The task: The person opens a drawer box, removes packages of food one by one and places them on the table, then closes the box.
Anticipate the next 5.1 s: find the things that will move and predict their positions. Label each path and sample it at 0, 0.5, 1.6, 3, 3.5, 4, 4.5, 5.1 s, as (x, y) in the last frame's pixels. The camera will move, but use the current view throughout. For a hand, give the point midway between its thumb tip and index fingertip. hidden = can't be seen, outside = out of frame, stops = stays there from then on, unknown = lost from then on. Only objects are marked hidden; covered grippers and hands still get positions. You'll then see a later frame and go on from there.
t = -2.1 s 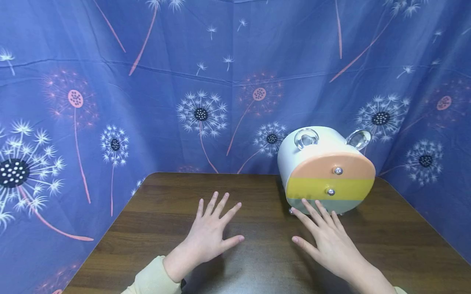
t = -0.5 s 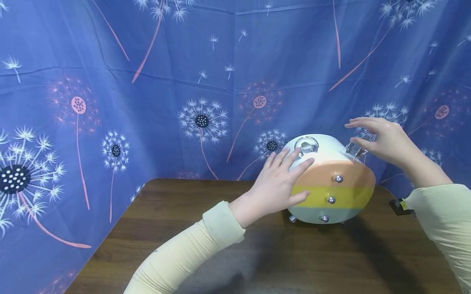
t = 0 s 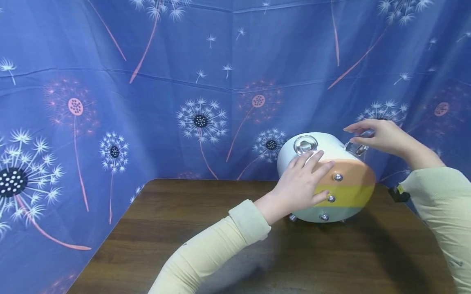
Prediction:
orange top drawer: (336, 172) (336, 172) (331, 173) (331, 173) (332, 176) (335, 178) (340, 184) (344, 190)
left hand: (338, 177) (350, 180) (349, 177) (351, 178) (354, 182) (359, 191) (363, 196) (369, 206)

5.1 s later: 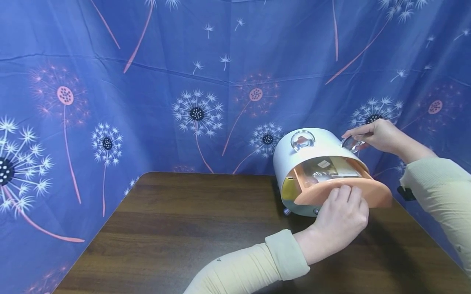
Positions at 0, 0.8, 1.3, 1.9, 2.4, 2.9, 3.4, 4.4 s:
clear plastic food packet: (327, 171) (327, 171) (327, 171) (327, 171) (327, 171) (327, 171) (327, 171) (342, 172)
left hand: (364, 201) (369, 212) (369, 210) (372, 206) (368, 194) (345, 176) (339, 179) (343, 183)

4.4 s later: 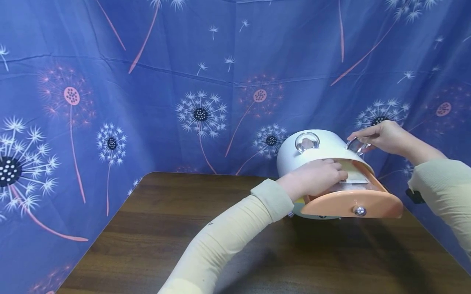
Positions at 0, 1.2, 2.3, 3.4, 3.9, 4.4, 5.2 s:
clear plastic food packet: (348, 177) (351, 176) (356, 171) (367, 158) (361, 146) (341, 141) (309, 155)
left hand: (348, 186) (354, 186) (353, 158) (361, 142) (352, 134) (328, 124) (290, 140)

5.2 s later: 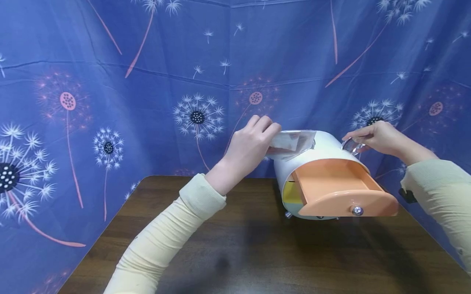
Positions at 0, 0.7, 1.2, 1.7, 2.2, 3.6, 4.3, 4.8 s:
clear plastic food packet: (288, 143) (269, 154) (263, 162) (253, 171) (253, 178) (251, 186) (251, 189) (248, 191)
left hand: (277, 134) (259, 147) (253, 157) (248, 166) (249, 174) (252, 194) (250, 198) (248, 201)

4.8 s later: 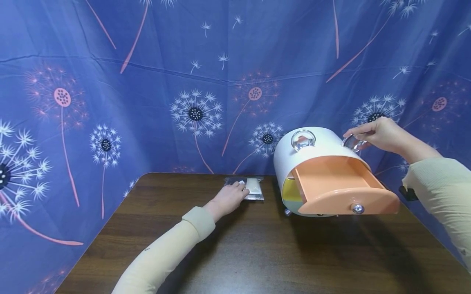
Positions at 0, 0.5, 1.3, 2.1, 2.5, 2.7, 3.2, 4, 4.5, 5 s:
left hand: (247, 198) (253, 198) (267, 197) (291, 192) (309, 197) (319, 201) (339, 210) (370, 218) (378, 221) (376, 216)

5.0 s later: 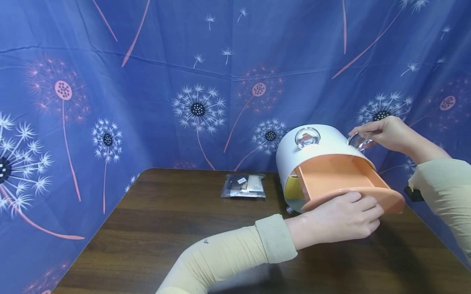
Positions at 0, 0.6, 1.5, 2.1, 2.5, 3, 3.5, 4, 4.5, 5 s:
orange top drawer: (348, 187) (345, 181) (340, 174) (335, 169) (334, 167) stops
left hand: (381, 217) (376, 208) (367, 194) (359, 183) (355, 180) (353, 177) (353, 179) (351, 184) (345, 191) (343, 189)

